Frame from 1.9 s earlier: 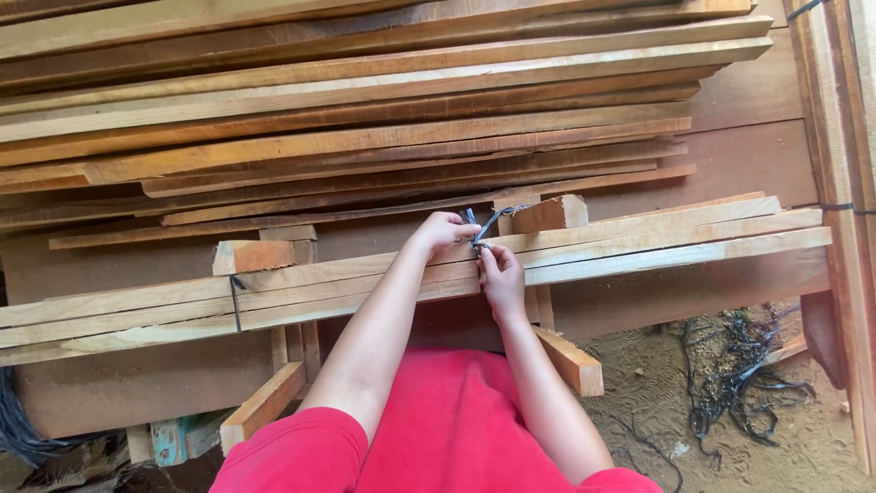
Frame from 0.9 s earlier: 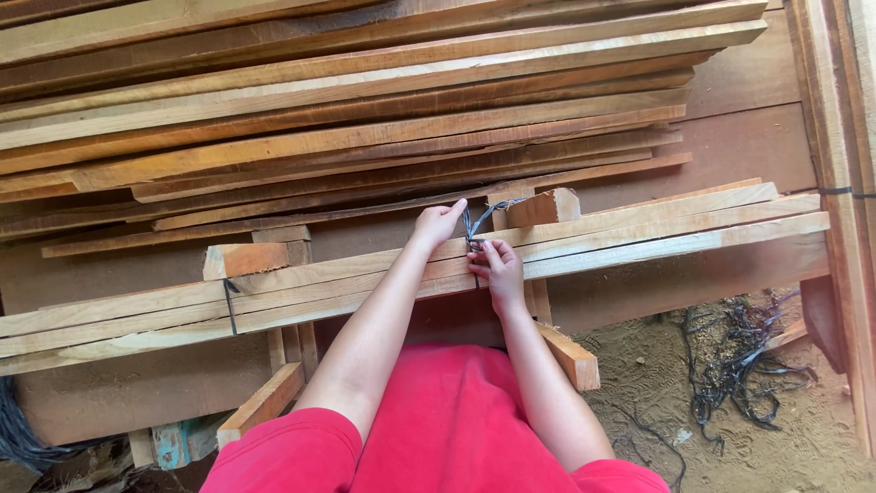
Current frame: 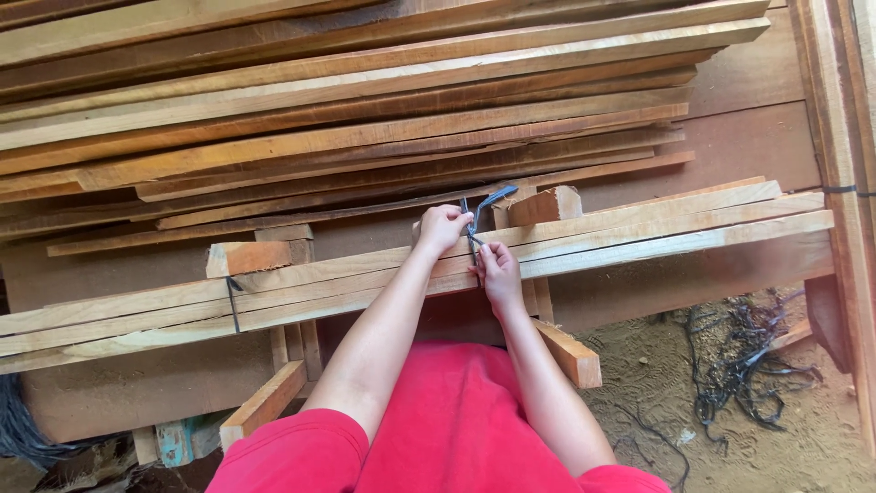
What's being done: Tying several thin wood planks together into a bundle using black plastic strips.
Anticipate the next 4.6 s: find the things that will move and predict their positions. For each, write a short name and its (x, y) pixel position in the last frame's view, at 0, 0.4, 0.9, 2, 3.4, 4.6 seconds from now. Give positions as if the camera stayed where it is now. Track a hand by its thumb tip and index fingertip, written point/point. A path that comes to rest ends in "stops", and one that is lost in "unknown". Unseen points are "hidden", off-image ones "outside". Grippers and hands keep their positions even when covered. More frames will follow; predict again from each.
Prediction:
right hand: (484, 245)/(480, 252) (472, 255)/(471, 264) (462, 245)/(473, 257) (452, 245)/(473, 246) (461, 254)/(471, 248) (476, 241)/(478, 241)

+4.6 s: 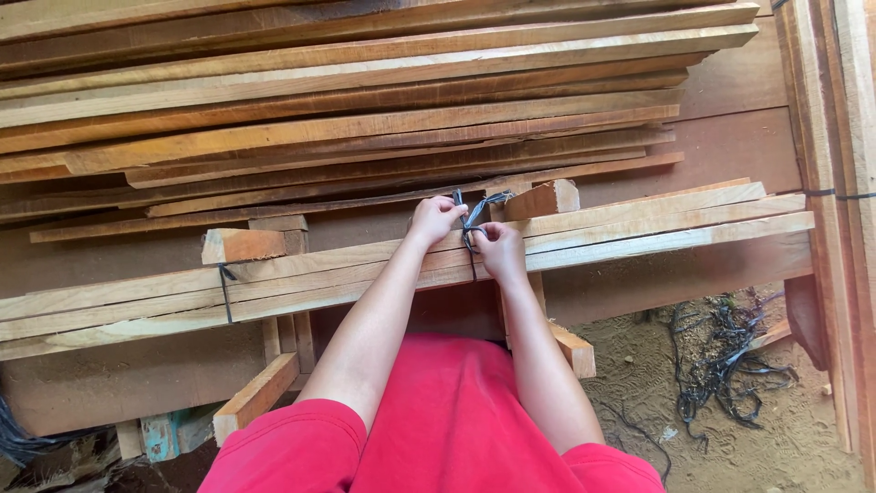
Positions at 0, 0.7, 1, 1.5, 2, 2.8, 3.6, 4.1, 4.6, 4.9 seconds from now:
right hand: (475, 231)/(476, 231) (457, 237)/(468, 239) (465, 236)/(475, 237) (466, 234)/(477, 227) (458, 235)/(472, 238) (473, 233)/(480, 240) (481, 241)/(486, 233) (456, 246)/(467, 246) (456, 240)/(468, 244) (474, 235)/(467, 238)

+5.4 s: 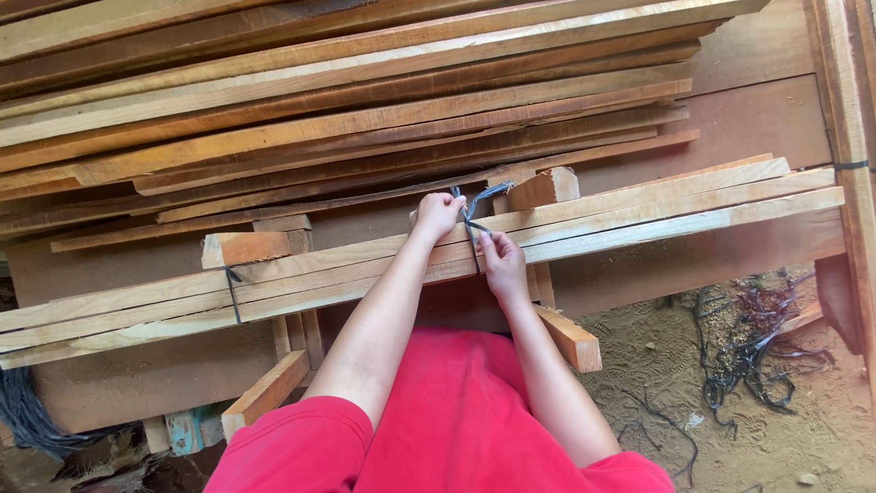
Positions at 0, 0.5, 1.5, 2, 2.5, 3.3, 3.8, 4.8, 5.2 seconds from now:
bundle of thin pale wood planks: (379, 266) (379, 266) (376, 266) (373, 262) (366, 289) (379, 314) (382, 313) (358, 312) (361, 312)
black plastic strip: (469, 222) (468, 221) (469, 210) (471, 205) (479, 262) (497, 312) (539, 309) (468, 297) (471, 300)
left hand: (464, 198)/(463, 211) (465, 194)/(469, 209) (343, 254)/(330, 241) (348, 256)/(336, 243) (334, 331)/(344, 321) (342, 329)/(355, 316) (325, 311)/(347, 306) (304, 311)/(320, 312) (305, 308)/(324, 313)
right hand: (483, 235)/(478, 244) (473, 246)/(473, 254) (382, 278)/(401, 234) (384, 266)/(410, 227) (390, 314)/(410, 257) (416, 346)/(419, 305) (374, 325)/(412, 298) (337, 348)/(334, 293) (334, 349)/(337, 296)

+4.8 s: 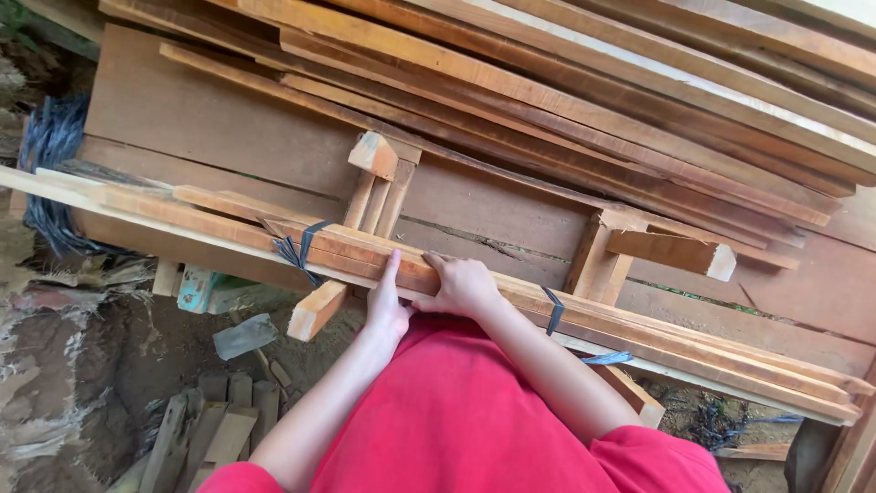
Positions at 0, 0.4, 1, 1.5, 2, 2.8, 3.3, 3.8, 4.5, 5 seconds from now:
bundle of thin pale wood planks: (431, 278) (434, 281) (442, 287) (446, 286) (449, 242) (457, 245) (453, 237) (448, 250) (437, 251) (443, 256)
black plastic strip: (557, 318) (558, 321) (561, 329) (571, 330) (589, 247) (577, 254) (575, 250) (581, 248) (538, 266) (549, 270)
left hand: (392, 257)/(393, 261) (394, 254)/(397, 264) (378, 266)/(399, 267) (381, 261)/(391, 267) (394, 238)/(394, 244) (400, 221)/(405, 223) (395, 229)/(404, 224) (420, 239)/(427, 243) (410, 246)/(413, 245) (375, 246)/(381, 242)
right hand: (416, 307)/(428, 253) (413, 307)/(431, 257) (455, 288)/(466, 279) (486, 330)/(506, 280) (496, 256)/(505, 231) (487, 293)/(508, 226) (490, 285)/(509, 222) (507, 315)/(540, 228) (523, 280)/(554, 229) (537, 281)/(545, 245)

